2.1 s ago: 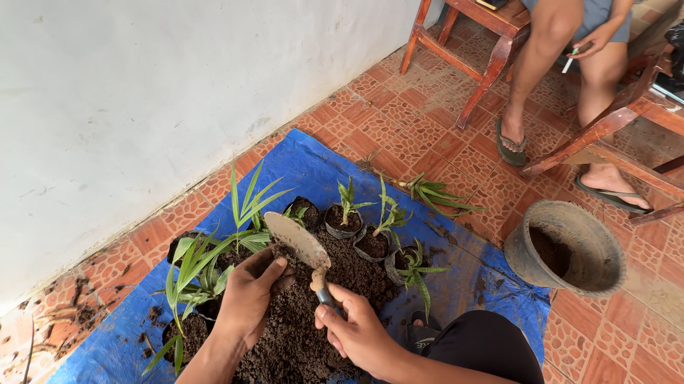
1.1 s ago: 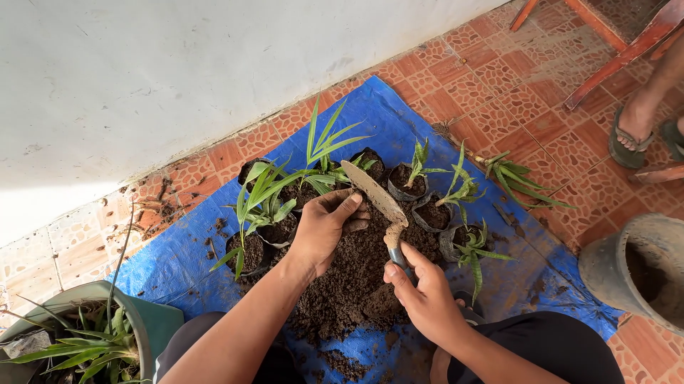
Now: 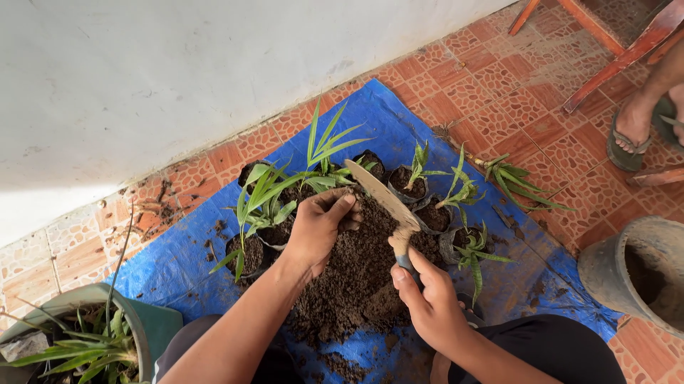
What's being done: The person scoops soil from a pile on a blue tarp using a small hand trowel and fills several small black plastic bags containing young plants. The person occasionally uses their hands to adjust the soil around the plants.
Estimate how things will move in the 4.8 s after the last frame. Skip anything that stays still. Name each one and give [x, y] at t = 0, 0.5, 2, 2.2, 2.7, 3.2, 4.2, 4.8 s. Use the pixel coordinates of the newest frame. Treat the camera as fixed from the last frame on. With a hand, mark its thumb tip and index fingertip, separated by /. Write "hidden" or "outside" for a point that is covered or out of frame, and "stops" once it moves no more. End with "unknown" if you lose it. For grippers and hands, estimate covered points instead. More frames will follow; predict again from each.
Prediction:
left hand: [350, 198]/[357, 204] [352, 201]/[361, 207] [348, 200]/[354, 195] [347, 203]/[354, 195] [352, 207]/[356, 196] [336, 219]/[351, 185] [344, 195]/[349, 188] [335, 186]/[348, 189]

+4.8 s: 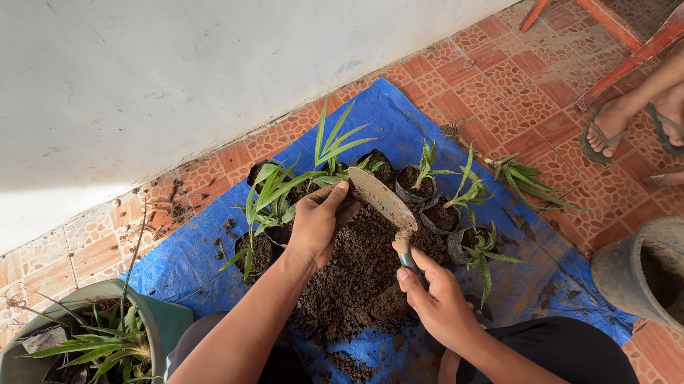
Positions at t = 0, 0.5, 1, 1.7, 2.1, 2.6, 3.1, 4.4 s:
small metal hand trowel: [394, 212] [393, 210] [391, 212] [385, 217] [387, 212] [408, 205] [400, 209] [397, 213]
left hand: [342, 185]/[355, 188] [352, 198]/[353, 185] [353, 197]/[356, 186] [352, 200]/[355, 186] [351, 198]/[355, 181] [360, 210]/[357, 181] [358, 200]/[360, 187] [352, 197]/[356, 187]
right hand: [400, 274]/[389, 246] [399, 269]/[390, 253] [396, 270]/[391, 262] [391, 272]/[387, 243] [395, 270]/[386, 243] [409, 263]/[401, 234] [402, 266]/[395, 237] [400, 271]/[392, 248]

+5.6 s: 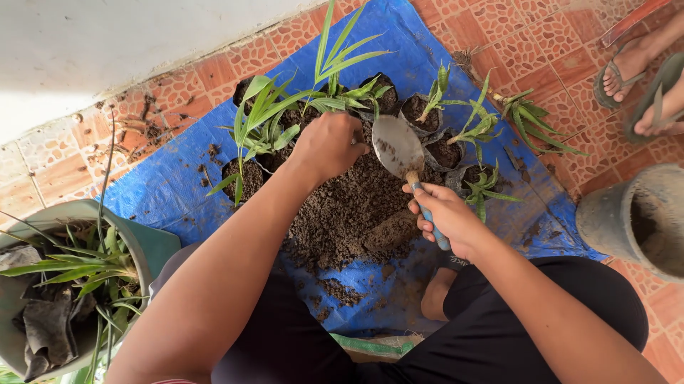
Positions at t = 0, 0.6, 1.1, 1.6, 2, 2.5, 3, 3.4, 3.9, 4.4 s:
small metal hand trowel: [407, 164] [349, 290] [346, 262] [350, 226] [392, 195] [406, 159] [409, 169] [398, 170] [416, 160] [415, 174]
left hand: [360, 147]/[356, 144] [341, 157]/[333, 139] [310, 158]/[306, 143] [321, 191]/[325, 163] [369, 182]/[377, 154] [366, 162]/[359, 130] [378, 153]/[365, 134] [385, 150]/[368, 139] [380, 155]/[366, 140] [383, 152]/[368, 132]
right hand: [420, 190]/[407, 188] [363, 304]/[367, 311] [353, 269]/[359, 279] [365, 238]/[365, 249] [416, 212]/[409, 208] [412, 200]/[416, 189] [405, 216]/[406, 194] [401, 215]/[399, 196] [416, 206]/[408, 187] [408, 215]/[401, 201]

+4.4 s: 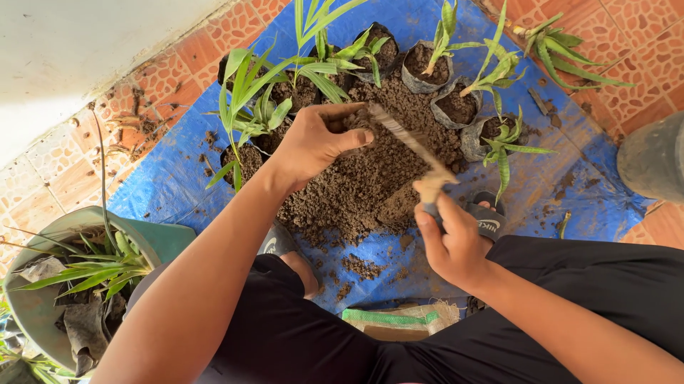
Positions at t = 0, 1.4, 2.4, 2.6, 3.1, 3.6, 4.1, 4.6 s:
small metal hand trowel: [422, 157] [417, 152] [403, 146] [406, 143] [400, 145] [430, 140] [405, 142] [428, 151]
left hand: [380, 134]/[365, 108] [368, 140]/[363, 104] [364, 126]/[365, 111] [363, 114]/[358, 106] [371, 131]/[361, 116] [380, 131]/[370, 106] [377, 145]/[370, 110] [375, 137]/[364, 105]
right hand: [416, 208]/[408, 189] [421, 205]/[409, 195] [413, 199]/[411, 177] [421, 199]/[417, 172] [412, 198]/[413, 168] [429, 196]/[425, 167] [418, 198]/[413, 167] [424, 202]/[431, 170]

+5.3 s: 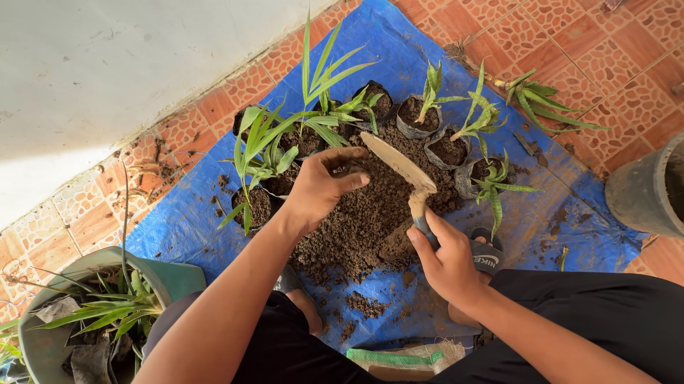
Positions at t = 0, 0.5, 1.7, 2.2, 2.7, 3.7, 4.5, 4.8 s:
small metal hand trowel: [410, 176] [398, 180] [423, 188] [398, 185] [414, 196] [404, 180] [397, 186] [423, 181]
left hand: [371, 179]/[364, 152] [370, 183]/[364, 155] [366, 179]/[354, 127] [361, 181]/[357, 142] [358, 178]/[356, 135] [361, 175]/[359, 165] [367, 177]/[373, 165] [361, 175]/[368, 156]
right hand: [416, 228]/[419, 197] [413, 231]/[409, 201] [419, 238]/[415, 220] [407, 236]/[400, 217] [411, 241]/[414, 209] [419, 229]/[414, 201] [409, 236]/[408, 209] [421, 232]/[428, 200]

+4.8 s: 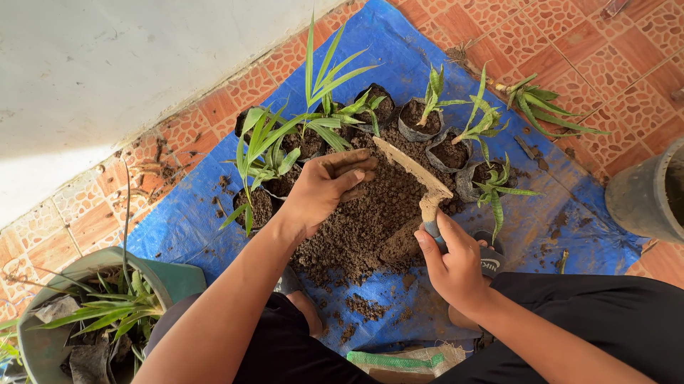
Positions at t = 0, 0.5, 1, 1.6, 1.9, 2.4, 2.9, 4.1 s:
small metal hand trowel: [423, 180] [417, 172] [426, 210] [404, 209] [396, 211] [389, 216] [380, 208] [371, 194]
left hand: [362, 173]/[369, 155] [336, 173]/[342, 141] [317, 173]/[339, 140] [317, 179]/[327, 143] [319, 184]/[322, 142] [316, 183]/[320, 143] [315, 184]/[318, 143] [309, 180]/[314, 141]
right hand: [422, 231]/[429, 199] [432, 203]/[431, 195] [447, 224]/[458, 226] [406, 209]/[420, 221] [398, 212]/[415, 224] [391, 217]/[396, 225] [385, 214]/[389, 219] [386, 212]/[390, 200]

